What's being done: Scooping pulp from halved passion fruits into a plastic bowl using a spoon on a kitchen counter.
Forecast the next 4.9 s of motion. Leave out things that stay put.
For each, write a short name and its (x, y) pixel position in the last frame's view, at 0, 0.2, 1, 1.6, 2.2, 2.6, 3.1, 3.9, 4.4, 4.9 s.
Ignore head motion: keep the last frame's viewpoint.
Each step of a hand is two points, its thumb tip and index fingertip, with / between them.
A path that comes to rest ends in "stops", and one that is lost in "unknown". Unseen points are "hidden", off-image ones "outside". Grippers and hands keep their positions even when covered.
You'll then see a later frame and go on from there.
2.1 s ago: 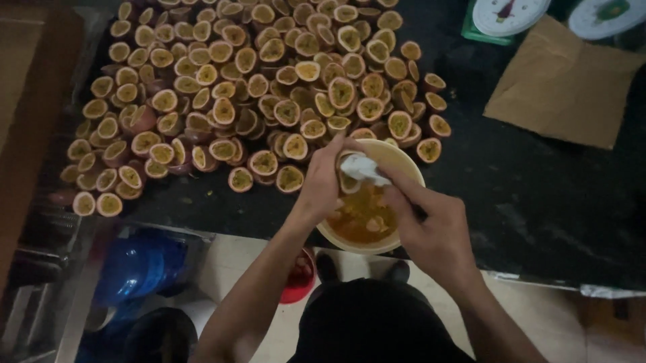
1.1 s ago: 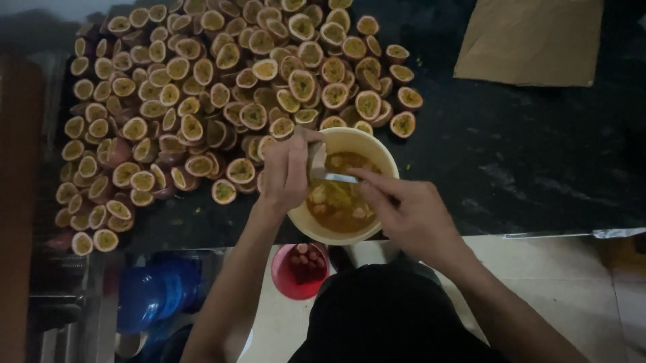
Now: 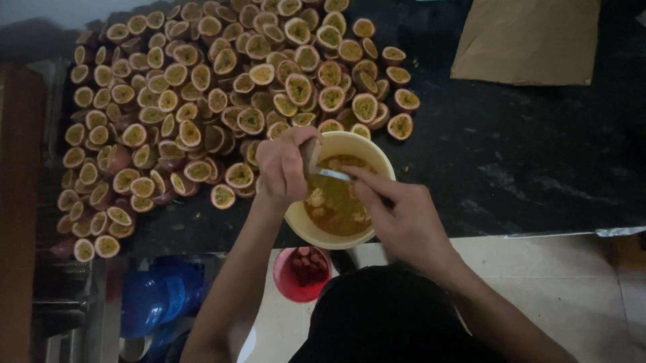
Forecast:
metal spoon: (333, 174) (344, 176) (362, 147) (312, 164) (317, 163) (310, 164) (294, 169) (316, 184) (330, 178) (336, 177)
passion fruit half: (309, 154) (316, 158) (327, 156) (243, 171) hidden hidden hidden hidden hidden hidden
passion fruit half: (222, 197) (222, 197) (222, 197) (222, 197) (222, 197) (200, 211) (281, 173) (315, 180) (319, 172) (320, 163)
left hand: (314, 139)/(292, 138) (314, 140)/(293, 137) (319, 160)/(335, 126) (228, 177)/(229, 147) (228, 221)/(193, 208) (204, 221)/(184, 207) (238, 148)/(279, 161) (302, 152)/(300, 180) (305, 146)/(318, 174) (307, 137)/(319, 168)
right hand: (357, 190)/(343, 171) (374, 186)/(359, 166) (347, 167)/(348, 184) (313, 197)/(346, 207) (331, 186)/(338, 196) (328, 178)/(328, 175) (325, 191)/(314, 157) (344, 201)/(324, 174) (349, 186)/(335, 165) (355, 192)/(342, 166)

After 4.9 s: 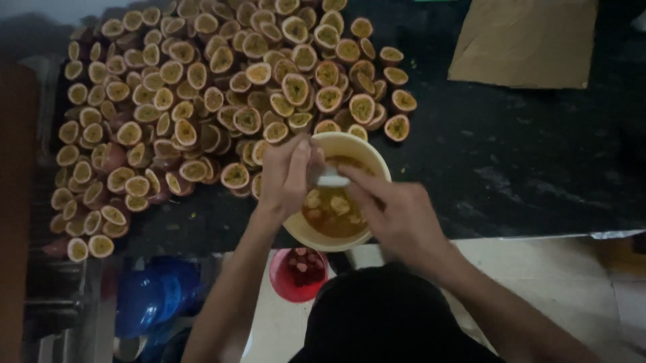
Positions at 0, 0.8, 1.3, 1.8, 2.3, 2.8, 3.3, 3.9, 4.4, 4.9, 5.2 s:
metal spoon: (332, 179) (327, 180) (337, 187) (338, 191) (336, 196) (331, 161) (322, 163) (305, 196) (317, 205) (335, 186) (330, 192)
passion fruit half: (316, 164) (310, 160) (320, 164) (314, 153) (306, 159) (316, 166) (302, 182) (248, 140) (252, 135) (197, 278) hidden
left hand: (303, 138)/(315, 170) (304, 147)/(326, 154) (298, 143)/(331, 152) (301, 134)/(330, 145) (298, 145)/(317, 137) (304, 166)/(327, 152) (266, 167)/(304, 165) (226, 140)/(246, 135) (231, 135)/(247, 128) (167, 280)/(193, 271) (218, 250)/(202, 244)
right hand: (351, 195)/(338, 168) (346, 191)/(328, 172) (356, 197)/(338, 177) (358, 201)/(342, 183) (360, 209)/(347, 186) (323, 182)/(324, 193) (320, 191)/(334, 208) (328, 219)/(320, 195) (344, 221)/(330, 190) (352, 199)/(347, 175) (349, 201)/(344, 180)

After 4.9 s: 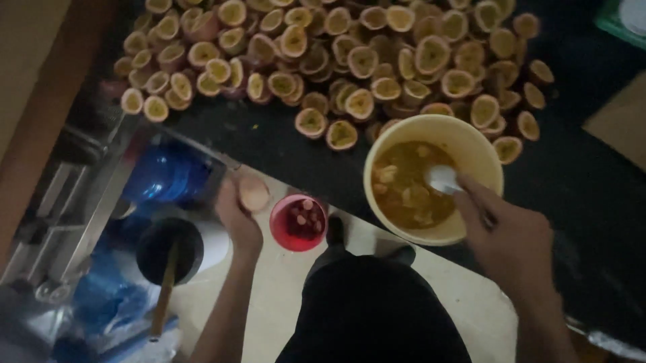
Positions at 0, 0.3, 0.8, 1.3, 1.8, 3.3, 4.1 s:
metal spoon: (445, 180) (435, 183) (438, 180) (455, 167) (461, 148) (490, 170) (497, 181)
passion fruit half: (311, 122) (311, 122) (291, 109) (356, 93) (411, 138) (431, 143) (451, 148)
left hand: (229, 181)/(254, 184) (276, 176)/(260, 161) (301, 112)/(280, 91) (323, 59)/(385, 58) (427, 94)/(449, 127) (476, 115)/(454, 162) (515, 129)/(508, 165)
right hand: (459, 202)/(462, 176) (455, 203)/(456, 179) (457, 200)/(455, 175) (475, 197)/(478, 165) (486, 188)/(492, 146) (507, 193)/(496, 169) (515, 197)/(506, 167)

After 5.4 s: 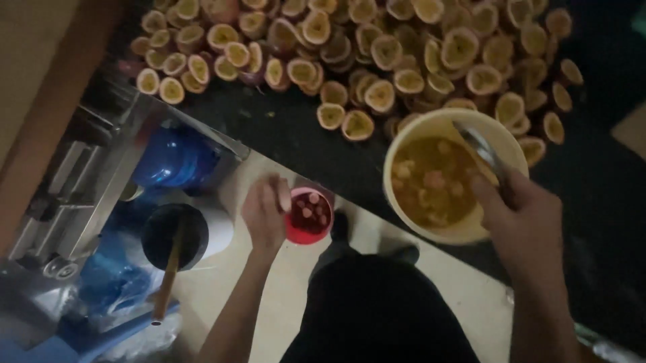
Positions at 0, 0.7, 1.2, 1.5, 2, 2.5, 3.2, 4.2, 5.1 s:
metal spoon: (480, 150) (471, 142) (481, 133) (488, 138) (513, 144) (481, 162) (492, 163) (524, 168) (526, 178)
passion fruit half: (330, 115) (316, 115) (426, 118) (454, 132) (452, 136) (450, 148) (475, 143) (488, 139) (517, 150)
left hand: (265, 184)/(279, 178) (327, 131)/(312, 103) (418, 76)/(423, 43) (474, 89)/(488, 124) (480, 91)/(482, 124) (489, 116)/(461, 144) (497, 114)/(471, 144) (510, 107)/(520, 138) (552, 134)/(563, 146)
right hand: (477, 181)/(473, 180) (483, 170)/(486, 143) (505, 179)/(519, 131) (506, 181)/(521, 136) (537, 186)/(549, 139) (490, 196)/(485, 155) (505, 194)/(507, 154) (539, 192)/(533, 161) (547, 204)/(528, 175)

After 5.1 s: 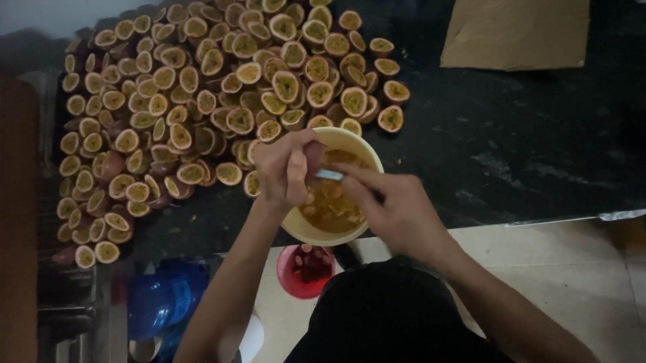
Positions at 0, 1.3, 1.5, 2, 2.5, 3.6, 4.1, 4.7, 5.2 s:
metal spoon: (328, 174) (319, 155) (311, 153) (299, 148) (304, 163) (309, 169) (303, 166) (278, 170) (267, 171)
passion fruit half: (313, 157) (302, 170) (301, 173) (305, 176) (262, 195) (226, 282) hidden hidden hidden
passion fruit half: (253, 184) (253, 184) (253, 184) (253, 184) (253, 184) (253, 184) (250, 184) (215, 182) (285, 171)
left hand: (294, 147)/(327, 140) (312, 176)/(305, 146) (312, 180)/(302, 146) (316, 203)/(306, 151) (279, 209)/(254, 170) (215, 290)/(215, 271) (259, 191)/(235, 181) (167, 170)/(221, 170) (267, 154)/(277, 135)
right hand: (348, 184)/(334, 169) (314, 181)/(311, 175) (314, 183)/(319, 196) (314, 180)/(318, 196) (315, 195)/(316, 186) (323, 189)/(332, 190) (316, 180)/(322, 187) (304, 185)/(295, 158) (293, 188)/(282, 153)

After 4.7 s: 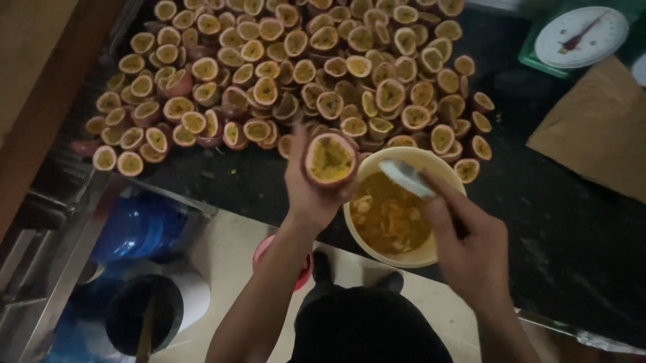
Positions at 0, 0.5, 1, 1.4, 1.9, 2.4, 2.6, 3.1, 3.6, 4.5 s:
metal spoon: (406, 177) (408, 175) (410, 205) (416, 191) (432, 187) (447, 186) (440, 205) (448, 213) (446, 207) (435, 185)
passion fruit half: (330, 158) (383, 176) (399, 190) (401, 181) (416, 176) (439, 174) (435, 172) (440, 181) (425, 177) (291, 236)
left hand: (301, 127)/(353, 151) (388, 155)/(396, 141) (422, 155)/(397, 191) (422, 147)/(401, 183) (435, 142)/(420, 188) (463, 148)/(448, 181) (454, 151)/(448, 177) (458, 166)/(462, 176) (446, 182)/(453, 161) (268, 226)/(286, 209)
right hand: (432, 204)/(426, 173) (431, 203)/(428, 165) (433, 225)/(413, 190) (437, 216)/(427, 182) (444, 209)/(445, 180) (462, 206)/(458, 180) (458, 220)/(448, 194) (469, 228)/(454, 198) (473, 229)/(451, 208) (454, 211)/(450, 193)

